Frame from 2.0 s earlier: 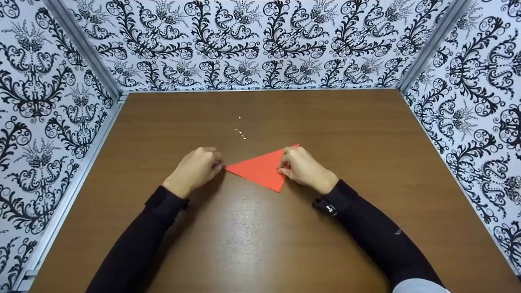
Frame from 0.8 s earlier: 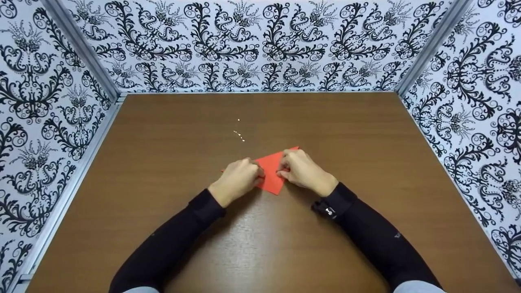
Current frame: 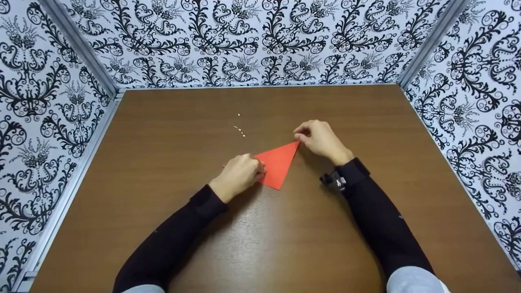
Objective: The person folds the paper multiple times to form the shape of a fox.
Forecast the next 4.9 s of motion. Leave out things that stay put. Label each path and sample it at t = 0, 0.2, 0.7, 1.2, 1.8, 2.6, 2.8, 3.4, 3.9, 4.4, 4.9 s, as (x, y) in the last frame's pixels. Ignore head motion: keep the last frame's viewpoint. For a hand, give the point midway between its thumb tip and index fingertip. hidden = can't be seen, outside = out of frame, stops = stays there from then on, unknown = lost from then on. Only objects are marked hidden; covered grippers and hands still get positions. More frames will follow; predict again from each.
red origami paper: (272, 165) (272, 165) (271, 165) (271, 165) (272, 161) (268, 143) (266, 138) (266, 137) (269, 145) (270, 148) (268, 143)
left hand: (260, 177) (261, 178) (262, 176) (261, 176) (263, 172) (264, 132) (263, 128) (264, 129) (272, 135) (272, 139) (270, 134)
right hand: (296, 137) (295, 139) (294, 142) (294, 144) (294, 140) (297, 124) (298, 122) (295, 123) (279, 134) (278, 138) (283, 135)

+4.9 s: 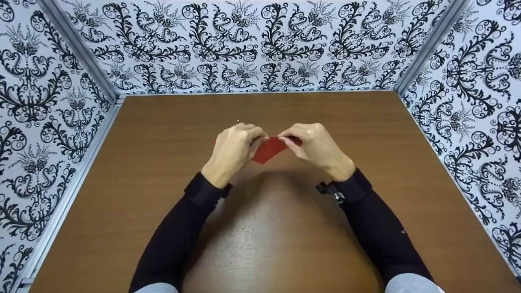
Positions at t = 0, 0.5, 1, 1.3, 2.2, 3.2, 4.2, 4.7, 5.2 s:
red origami paper: (267, 149) (257, 142) (255, 138) (251, 135) (265, 145) (271, 149) (270, 142) (273, 140) (281, 135)
left hand: (268, 139) (257, 133) (253, 131) (248, 129) (265, 140) (273, 142) (260, 136) (253, 133) (242, 128)
right hand: (282, 141) (293, 133) (299, 130) (307, 124) (279, 137) (278, 143) (286, 137) (291, 134) (301, 127)

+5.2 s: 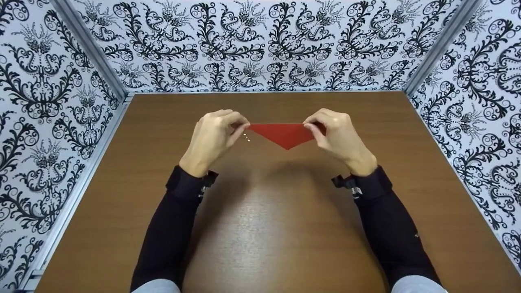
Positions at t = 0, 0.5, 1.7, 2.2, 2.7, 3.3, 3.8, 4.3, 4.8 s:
red origami paper: (287, 134) (292, 130) (281, 148) (280, 154) (276, 160) (276, 171) stops
left hand: (248, 127) (237, 120) (270, 139) (268, 143) (262, 148) (256, 158) (257, 157) (269, 170) (268, 177)
right hand: (307, 127) (314, 124) (297, 139) (294, 141) (298, 145) (298, 158) stops

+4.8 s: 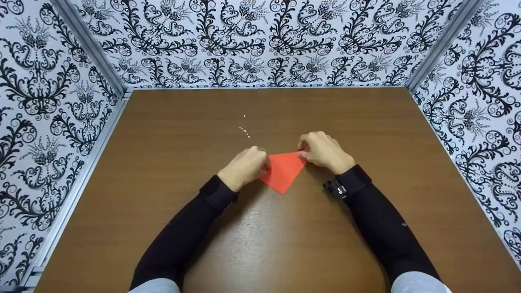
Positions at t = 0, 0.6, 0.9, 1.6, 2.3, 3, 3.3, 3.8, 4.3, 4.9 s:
right hand: (299, 154) (302, 152) (293, 162) (284, 194) (285, 193) (284, 186) (282, 185) (281, 181) (281, 174) (278, 163)

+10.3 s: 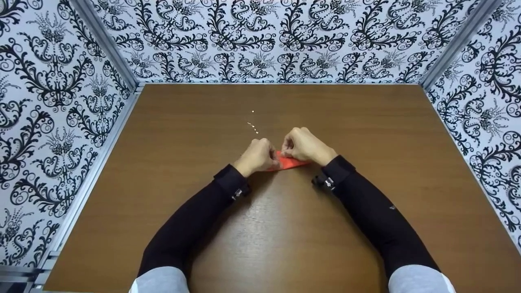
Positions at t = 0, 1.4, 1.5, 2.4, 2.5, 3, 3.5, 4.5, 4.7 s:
left hand: (279, 168) (267, 173) (264, 173) (271, 168) (275, 170) stops
right hand: (285, 156) (284, 157) (284, 157) (284, 157) (285, 157) (284, 156) (288, 155) (286, 170) (285, 170)

